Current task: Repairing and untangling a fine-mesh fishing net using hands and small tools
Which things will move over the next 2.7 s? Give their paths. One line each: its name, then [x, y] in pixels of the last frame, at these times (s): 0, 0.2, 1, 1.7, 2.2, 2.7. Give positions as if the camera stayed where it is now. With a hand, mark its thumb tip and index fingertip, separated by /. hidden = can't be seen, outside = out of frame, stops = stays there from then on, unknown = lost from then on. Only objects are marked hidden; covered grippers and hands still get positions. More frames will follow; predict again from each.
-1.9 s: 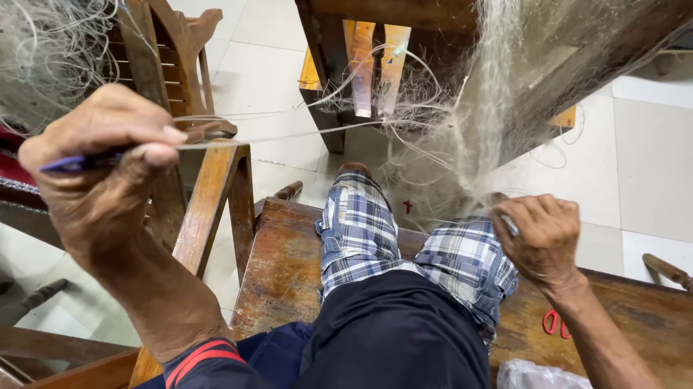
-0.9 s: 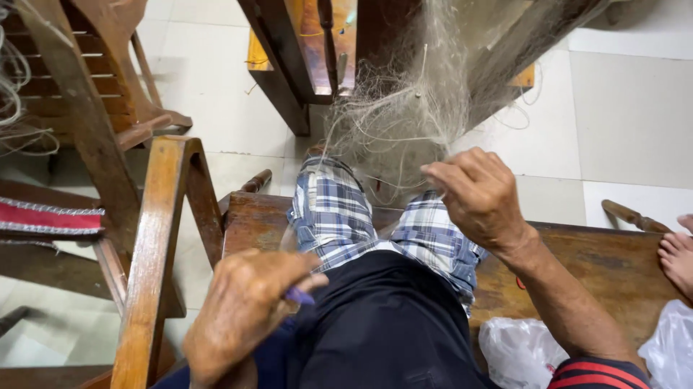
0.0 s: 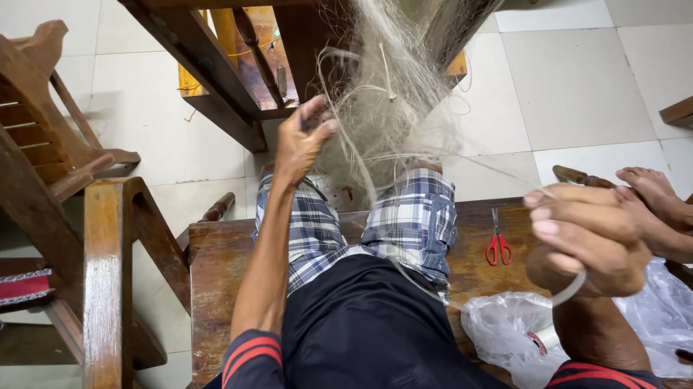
translucent fine-mesh fishing net with edge cord: [392, 113] [403, 107] [376, 75] [364, 94] [349, 57] [277, 126]
purple netting needle: hidden hidden hidden [176, 84] [286, 228] outside
left hand: [337, 122]/[322, 95] [384, 121]/[389, 106] outside [204, 59]/[214, 72] [405, 282]/[339, 127] [53, 57]/[33, 57]
right hand: [558, 256]/[548, 228] [623, 258]/[595, 207] outside/[671, 18] outside [338, 91]/[332, 73] [262, 59]/outside

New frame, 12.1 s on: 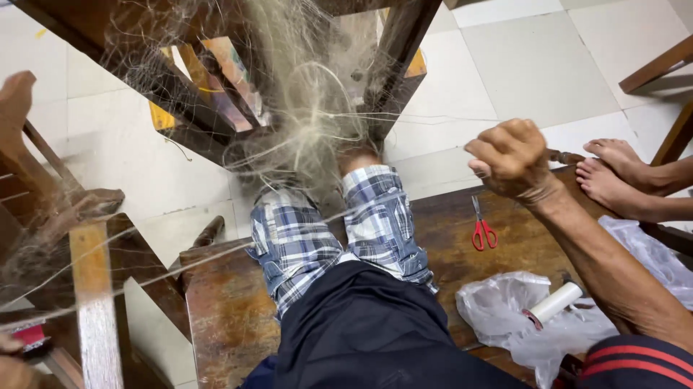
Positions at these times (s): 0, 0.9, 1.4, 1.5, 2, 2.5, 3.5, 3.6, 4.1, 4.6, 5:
translucent fine-mesh fishing net with edge cord: [303, 124] [294, 124] [277, 133] [284, 134] [297, 128] [306, 135] [305, 128] [304, 128] [302, 137] [313, 134] [305, 138]
purple netting needle: hidden hidden [73, 326] [69, 329] [50, 332] [26, 337] [55, 336] [67, 337] [36, 325] [83, 292] [111, 286]
right hand: [469, 169]/[472, 146] [479, 208]/[474, 193] [460, 210]/[452, 198] [456, 210]/[445, 198] [457, 204]/[441, 197] [461, 205]/[446, 193] [449, 192]/[446, 175] [444, 193]/[447, 174] [443, 200]/[448, 188] [463, 197]/[470, 182] [456, 175]/[458, 168]

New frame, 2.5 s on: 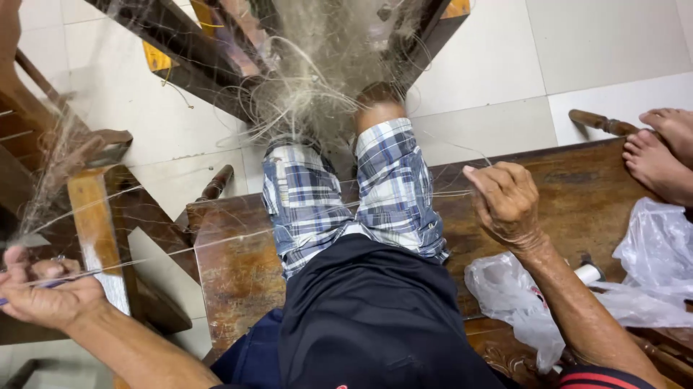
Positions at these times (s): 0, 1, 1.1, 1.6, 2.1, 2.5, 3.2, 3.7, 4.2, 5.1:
translucent fine-mesh fishing net with edge cord: [314, 92] [313, 83] [311, 83] [310, 92] [323, 90] [313, 94] [313, 97] [322, 94] [325, 88] [287, 98]
purple netting needle: [38, 286] [66, 286] [78, 287] [47, 274] [90, 244] [117, 239] [184, 209] [215, 228] [212, 234] [391, 257]
left hand: [9, 262]/[10, 278] [55, 265]/[42, 271] [46, 266]/[50, 264] [60, 268]/[63, 249] [89, 256]/[100, 242] [123, 246]/[124, 240] [201, 204]/[199, 197] [225, 208]/[226, 211] [212, 217]/[221, 224] [422, 247]/[417, 219]
right hand: [483, 182]/[468, 168] [472, 166]/[471, 147] [466, 167]/[472, 147] [464, 175]/[471, 161] [487, 174]/[497, 156] [483, 147]/[486, 139] [491, 146]/[502, 137] [495, 139]/[499, 132] [484, 167]/[477, 153] [424, 335]/[402, 320]

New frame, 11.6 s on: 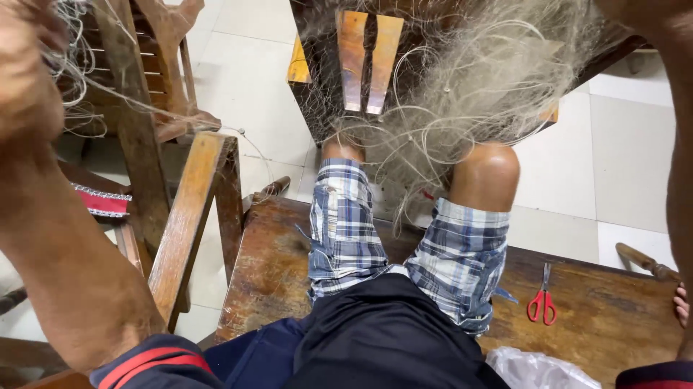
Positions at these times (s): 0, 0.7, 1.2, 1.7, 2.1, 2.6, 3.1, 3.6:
translucent fine-mesh fishing net with edge cord: [471, 97] [438, 133] [427, 139] [415, 144] [419, 141] [420, 151] [419, 144] [397, 148]
purple netting needle: hidden [449, 316] [495, 339] [511, 332] [353, 339] [310, 222] [180, 199] [220, 227]
left hand: [31, 23]/[74, 24] [448, 282]/[457, 264] [497, 308]/[502, 284] [499, 295]/[512, 286] [401, 332]/[436, 304] [330, 219]/[308, 241] [192, 181]/[205, 194] [238, 216]/[243, 226]

